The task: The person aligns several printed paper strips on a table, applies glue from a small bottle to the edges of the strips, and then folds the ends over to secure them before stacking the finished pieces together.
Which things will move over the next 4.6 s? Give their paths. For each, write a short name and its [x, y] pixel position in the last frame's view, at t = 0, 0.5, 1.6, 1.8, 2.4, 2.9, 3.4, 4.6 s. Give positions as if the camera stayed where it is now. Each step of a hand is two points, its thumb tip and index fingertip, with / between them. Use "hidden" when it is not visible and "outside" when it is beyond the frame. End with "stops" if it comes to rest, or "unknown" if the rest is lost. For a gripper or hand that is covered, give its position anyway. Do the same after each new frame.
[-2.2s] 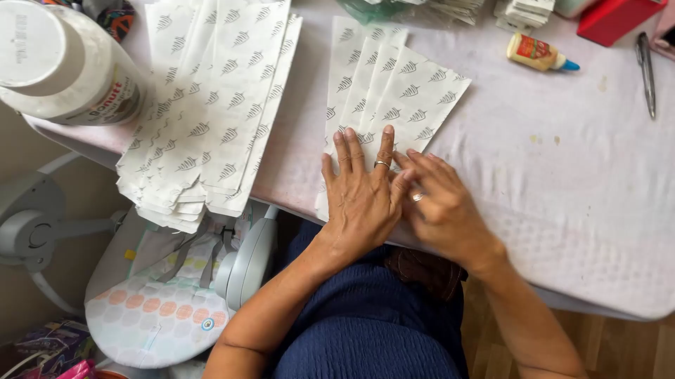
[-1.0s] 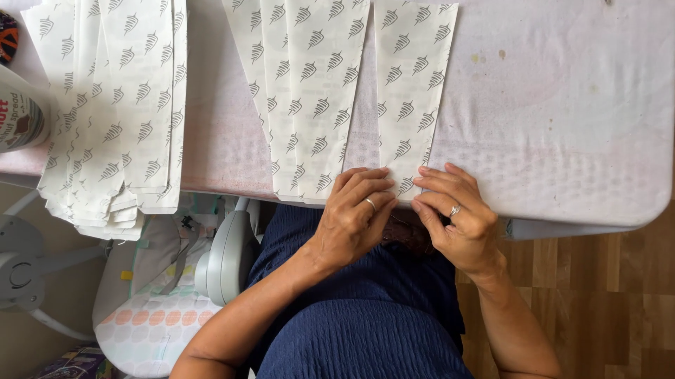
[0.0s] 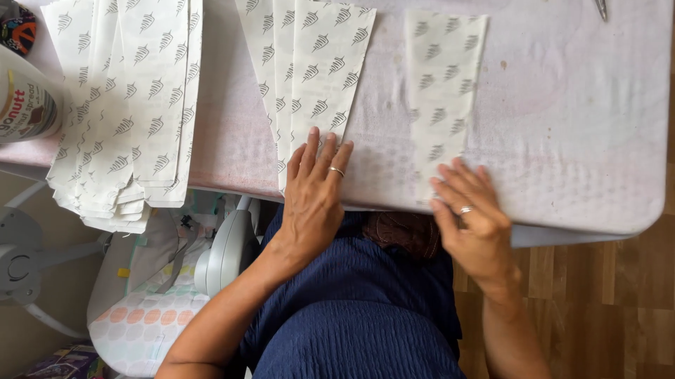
leaf-printed paper strip: [443, 100] [534, 104] [534, 104] [534, 104] [550, 103] [660, 132] [657, 133] [644, 132]
leaf-printed paper strip: [325, 89] [420, 94] [415, 105] [416, 100] [443, 100] [581, 119] [584, 123] [590, 126]
leaf-printed paper strip: [285, 84] [285, 84] [285, 84] [285, 84] [285, 84] [285, 84] [285, 84] [430, 99]
left hand: [322, 182]/[348, 145] [421, 180]/[424, 162] [395, 196]/[400, 190] [394, 196]/[403, 189] [427, 201]/[448, 169] [558, 214]/[579, 185] [561, 219]/[589, 187] [424, 173]/[441, 137]
right hand: [433, 198]/[431, 179] [463, 201]/[459, 186] [422, 197]/[426, 197] [423, 195]/[424, 192] [522, 197]/[521, 182] [650, 214]/[643, 202] [648, 215]/[641, 203] [460, 204]/[459, 190]

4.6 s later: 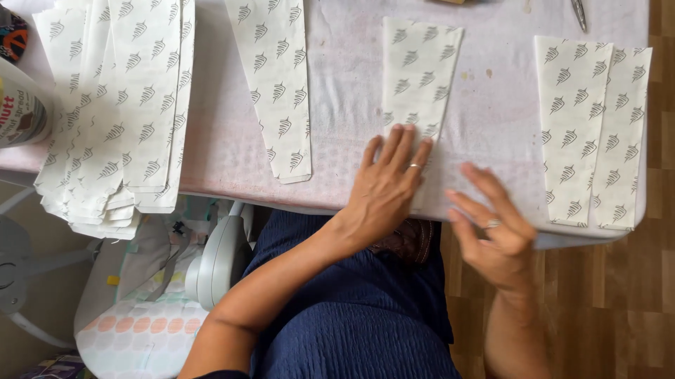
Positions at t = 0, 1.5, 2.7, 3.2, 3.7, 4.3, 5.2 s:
leaf-printed paper strip: [417, 105] [421, 109] [532, 125] stops
leaf-printed paper strip: [277, 84] [277, 84] [277, 84] [277, 84] [281, 81] [392, 104] [393, 107]
left hand: [413, 177]/[429, 142] [397, 202]/[409, 188] [518, 215]/[532, 189] [514, 214]/[539, 184] [337, 146]/[338, 118] [381, 192]/[389, 180] [391, 196]/[386, 195]
right hand: [448, 208]/[446, 194] [430, 203]/[429, 201] [567, 216]/[573, 205] [565, 216]/[570, 206] [574, 221]/[581, 214] [395, 204]/[398, 186] [396, 197]/[404, 201]

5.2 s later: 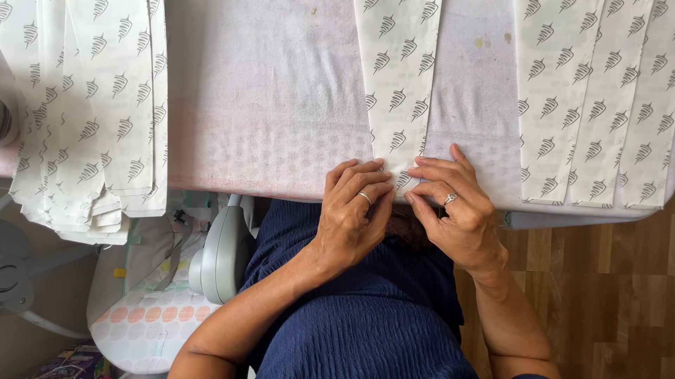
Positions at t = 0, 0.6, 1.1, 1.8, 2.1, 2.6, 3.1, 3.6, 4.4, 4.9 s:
leaf-printed paper strip: [399, 89] [398, 92] [402, 81] [508, 89] [514, 94] stops
leaf-printed paper strip: hidden hidden [119, 80] [283, 50] [416, 68] [414, 88] [410, 91] [426, 85] [463, 87] [465, 86]
left hand: [398, 189]/[393, 188] [382, 190]/[390, 184] [379, 190]/[395, 187] [276, 154]/[287, 107] [420, 153]/[416, 116] [400, 201]/[398, 191] [399, 187]/[396, 187] [388, 189]/[417, 170] [460, 189]/[473, 169] [215, 154]/[231, 107]
right hand: [404, 190]/[413, 194] [413, 182]/[410, 178] [389, 190]/[393, 164] [492, 192]/[492, 171] [474, 194]/[471, 173] [407, 201]/[411, 191] [410, 189]/[417, 193] [495, 189]/[493, 173] [492, 192]/[508, 172] [487, 196]/[498, 180]

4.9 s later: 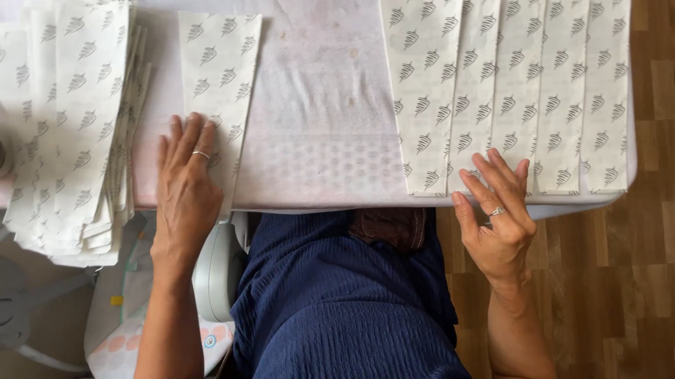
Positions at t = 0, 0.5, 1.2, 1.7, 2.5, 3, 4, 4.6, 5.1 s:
leaf-printed paper strip: [216, 105] [335, 96] [326, 96] [332, 98] [366, 92] [362, 89] [352, 101] stops
leaf-printed paper strip: hidden hidden hidden hidden hidden [83, 112] [198, 72] [261, 89] [300, 98]
leaf-printed paper strip: hidden hidden hidden hidden hidden hidden [152, 86] [173, 121] [173, 121]
leaf-printed paper strip: hidden hidden hidden hidden hidden hidden [125, 106] [117, 138] [117, 138]
left hand: [197, 170]/[209, 126] [346, 143]/[338, 114] [340, 195]/[338, 195] [330, 194]/[339, 186] [365, 195]/[381, 169] [364, 190]/[383, 165] [202, 141]/[176, 104] [262, 149]/[267, 135] [316, 210]/[312, 193]
right hand: [454, 191]/[462, 174] [387, 191]/[385, 175] [354, 196]/[358, 196] [365, 188]/[362, 189] [411, 188]/[419, 159] [411, 186]/[418, 159] [417, 187]/[420, 170] [281, 212]/[271, 184] [325, 207]/[322, 181]

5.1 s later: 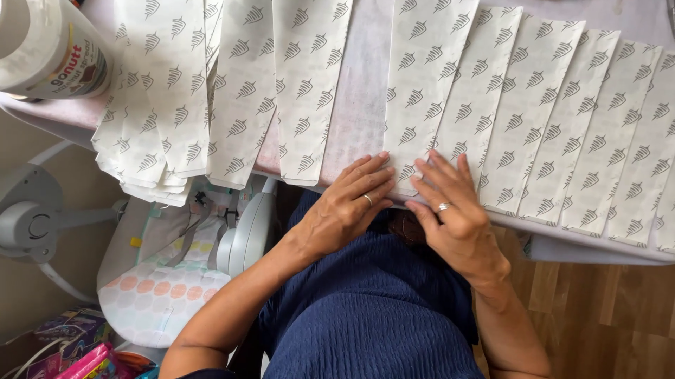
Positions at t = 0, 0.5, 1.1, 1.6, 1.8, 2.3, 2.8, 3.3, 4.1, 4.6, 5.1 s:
leaf-printed paper strip: [420, 89] [429, 90] [425, 94] [427, 91] [435, 97] [433, 92] stops
leaf-printed paper strip: [308, 84] [308, 84] [308, 84] [353, 67] [391, 74] [385, 84] [382, 79] [381, 80] [387, 80] stops
leaf-printed paper strip: [243, 89] [243, 89] [243, 89] [243, 89] [243, 89] [243, 89] [243, 89] [243, 89] [335, 58] [325, 72] [327, 71]
left hand: [395, 201]/[396, 185] [400, 194]/[401, 189] [396, 184]/[403, 180] [325, 162]/[349, 125] [362, 160]/[386, 126] [360, 192]/[360, 176] [357, 181]/[356, 178] [361, 174]/[355, 167] [322, 136]/[343, 103] [308, 177]/[303, 166] [309, 169]/[310, 166]
right hand: [404, 201]/[411, 175] [414, 198]/[419, 193] [422, 193]/[425, 191] [427, 194]/[416, 179] [425, 195]/[414, 178] [372, 193]/[376, 177] [369, 181]/[375, 181] [369, 177]/[375, 175] [376, 184]/[362, 169] [342, 180]/[333, 166] [322, 176]/[329, 172]

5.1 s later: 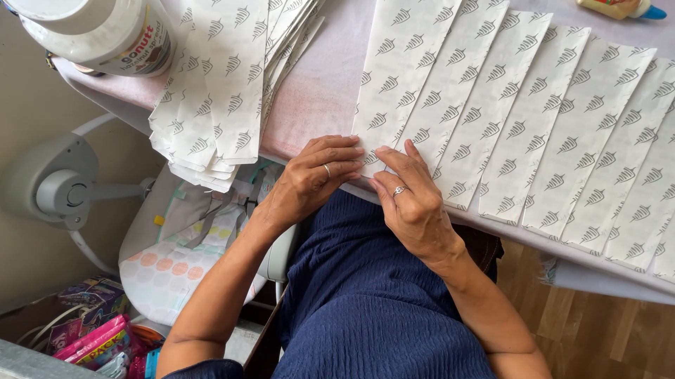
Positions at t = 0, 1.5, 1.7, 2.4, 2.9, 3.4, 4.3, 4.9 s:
leaf-printed paper strip: [236, 68] [354, 52] [353, 58] [351, 66] [352, 66] [354, 62] stops
small glue bottle with blue tip: [618, 6] [618, 6] [618, 6] [618, 6] [618, 6] [618, 6] [618, 6] outside
left hand: [360, 168]/[361, 166] [354, 137]/[342, 108] [339, 130]/[343, 107] [310, 158]/[314, 149] [314, 144]/[314, 144] [305, 143]/[310, 140] [309, 142]/[324, 142] [649, 193]/outside
right hand: [370, 177]/[377, 174] [378, 171]/[376, 160] [378, 173]/[373, 158] [322, 164]/[328, 155] [324, 155]/[333, 161] [330, 156]/[335, 158] [555, 24]/[560, 8] outside

